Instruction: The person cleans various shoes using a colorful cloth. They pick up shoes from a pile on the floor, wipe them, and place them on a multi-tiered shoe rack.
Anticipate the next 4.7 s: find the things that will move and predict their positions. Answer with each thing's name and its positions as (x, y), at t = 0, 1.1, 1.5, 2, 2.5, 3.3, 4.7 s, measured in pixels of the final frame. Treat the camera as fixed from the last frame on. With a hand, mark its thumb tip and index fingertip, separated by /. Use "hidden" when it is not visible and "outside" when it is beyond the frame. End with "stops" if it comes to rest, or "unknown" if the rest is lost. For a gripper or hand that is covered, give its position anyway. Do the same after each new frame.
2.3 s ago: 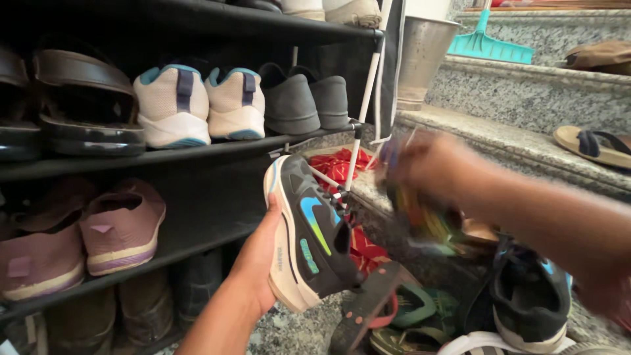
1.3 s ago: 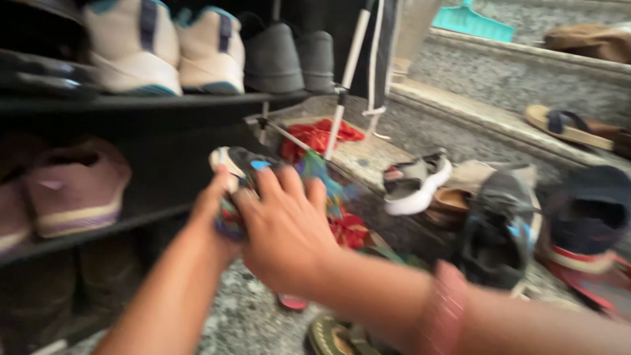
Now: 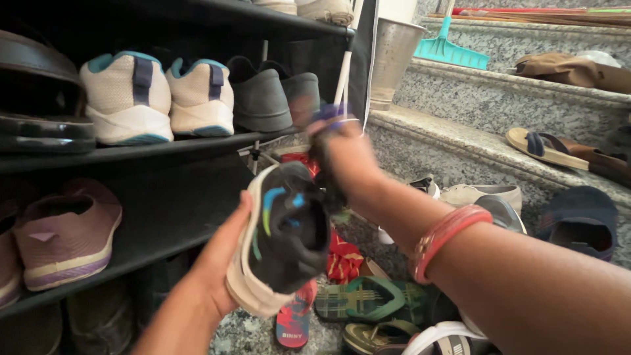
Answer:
colorful patterned cloth: (328, 138) (241, 190) (166, 185) (144, 189) (208, 190) (484, 180) (545, 211)
black sneaker with blue-green swoosh: (279, 237) (209, 198) (173, 212) (155, 211) (167, 214) (154, 210) (154, 210)
black sneaker with blue-green swoosh: (501, 215) (501, 215) (501, 215) (501, 215) (501, 215) (501, 215) (456, 274)
navy sneaker with red heel stripe: (580, 225) (580, 225) (580, 225) (580, 225) (580, 225) (580, 225) (581, 258)
left hand: (254, 192)/(301, 206) (153, 197)/(123, 177) (91, 199)/(87, 200) (85, 210)/(94, 201) (125, 208)/(131, 188) (409, 189)/(401, 168) (437, 256)/(427, 240)
right hand: (312, 138)/(314, 138) (211, 203)/(216, 171) (160, 207)/(172, 172) (134, 210)/(151, 176) (198, 210)/(208, 192) (463, 201)/(460, 177) (575, 232)/(551, 202)

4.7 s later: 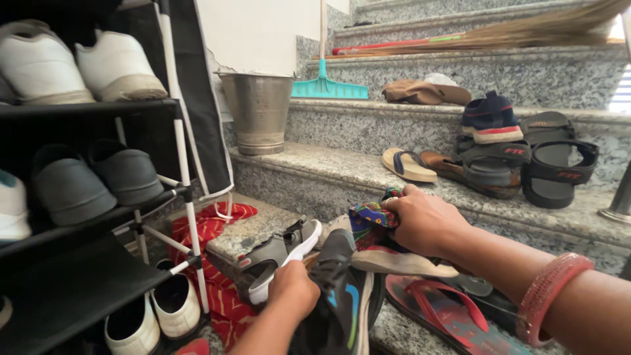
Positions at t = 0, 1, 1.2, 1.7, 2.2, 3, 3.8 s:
colorful patterned cloth: (375, 219) (183, 327) (139, 309) (132, 267) (139, 215) (104, 247) (83, 250)
black sneaker with blue-green swoosh: (337, 296) outside outside (47, 327) (90, 318) (94, 316) outside
navy sneaker with red heel stripe: (404, 254) outside outside outside stops
left hand: (310, 285)/(303, 271) (33, 328)/(29, 325) (61, 317)/(53, 321) outside/(81, 280) (68, 292)/(115, 287) (64, 291)/(92, 273) (96, 308)/(133, 297)
right hand: (396, 233)/(379, 210) (186, 326)/(189, 307) (118, 327)/(151, 302) (99, 279)/(126, 265) (96, 245)/(101, 252) (103, 277)/(111, 249) (105, 282)/(117, 261)

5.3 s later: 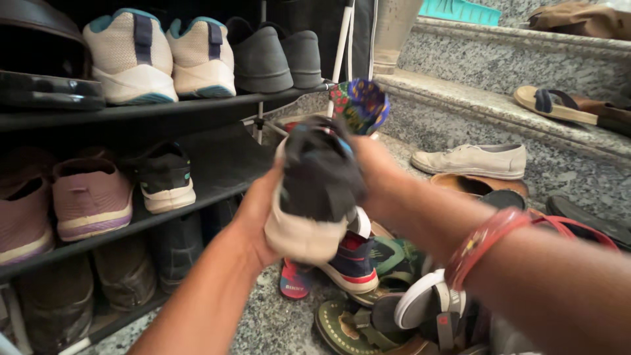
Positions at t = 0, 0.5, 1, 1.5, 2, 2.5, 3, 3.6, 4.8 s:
colorful patterned cloth: (361, 106) (259, 181) (355, 105) (267, 155) (275, 154) (214, 166) (202, 176) (328, 197) (318, 120)
black sneaker with blue-green swoosh: (165, 179) (165, 179) (165, 179) (165, 179) (162, 183) (145, 180) (143, 176) stops
black sneaker with blue-green swoosh: (314, 192) (309, 238) (320, 227) (243, 174) (249, 159) (198, 176) (187, 178) (198, 161) (198, 161)
navy sneaker with red heel stripe: (350, 264) (350, 264) (350, 264) (350, 264) (350, 264) (350, 264) (350, 264) (350, 264) (240, 236)
left hand: (290, 153)/(331, 167) (304, 182)/(335, 197) (305, 175)/(338, 189) (213, 174)/(246, 172) (183, 185)/(170, 155) (156, 207)/(154, 167) (160, 207)/(155, 173) (255, 186)/(237, 154) (227, 184)/(268, 200)
right hand: (333, 134)/(316, 143) (285, 193)/(278, 163) (340, 128)/(351, 120) (267, 166)/(283, 148) (276, 169)/(280, 138) (216, 183)/(228, 155) (211, 186)/(214, 159) (336, 201)/(340, 183) (295, 156)/(297, 163)

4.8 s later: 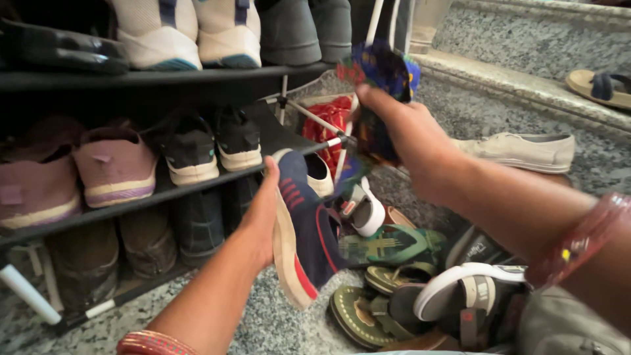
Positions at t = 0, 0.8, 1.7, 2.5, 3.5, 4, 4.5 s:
colorful patterned cloth: (377, 94) (274, 187) (379, 92) (395, 113) (319, 121) (300, 132) (295, 135)
black sneaker with blue-green swoosh: (238, 138) (238, 138) (238, 138) (238, 138) (248, 159) (247, 148) (242, 150)
navy sneaker with red heel stripe: (304, 227) (306, 168) (344, 175) (312, 160) (306, 144) (278, 130) (273, 136)
left hand: (266, 162)/(306, 182) (272, 137)/(328, 163) (304, 132)/(338, 142) (303, 139)/(258, 139) (258, 163)/(241, 117) (233, 158)/(233, 128) (234, 164)/(227, 131)
right hand: (347, 134)/(347, 142) (309, 218)/(304, 164) (358, 127)/(356, 118) (371, 137)/(371, 136) (338, 128)/(325, 88) (312, 133)/(305, 109) (302, 136)/(290, 118)

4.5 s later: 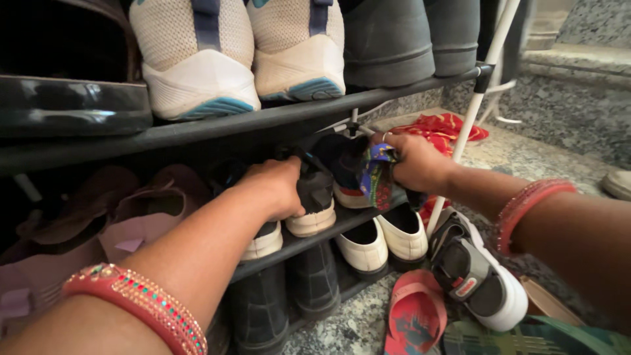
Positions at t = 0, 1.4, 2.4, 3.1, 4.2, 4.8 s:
colorful patterned cloth: (378, 173) hidden outside outside (525, 121) (622, 152)
navy sneaker with red heel stripe: (347, 173) hidden (361, 167) stops
brown leather loafer: outside outside outside outside (567, 335) (532, 246)

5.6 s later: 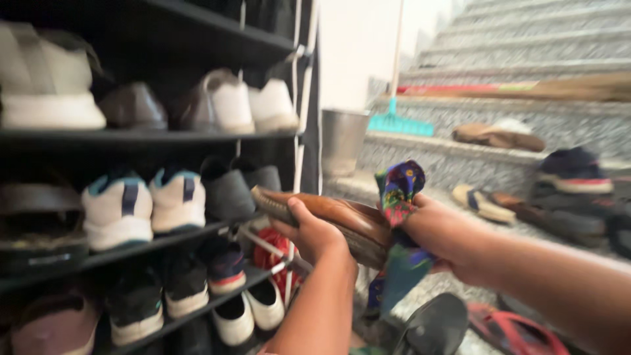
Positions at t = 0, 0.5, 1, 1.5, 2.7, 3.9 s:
colorful patterned cloth: (399, 222) (478, 148) (440, 49) outside outside outside
brown leather loafer: (325, 222) (391, 183) (313, 79) outside hidden hidden
left hand: (290, 199)/(271, 217) (320, 157)/(350, 161) (245, 44)/(231, 95) outside outside outside
right hand: (387, 215)/(384, 213) (444, 129)/(425, 143) (380, 52)/(388, 74) outside outside outside

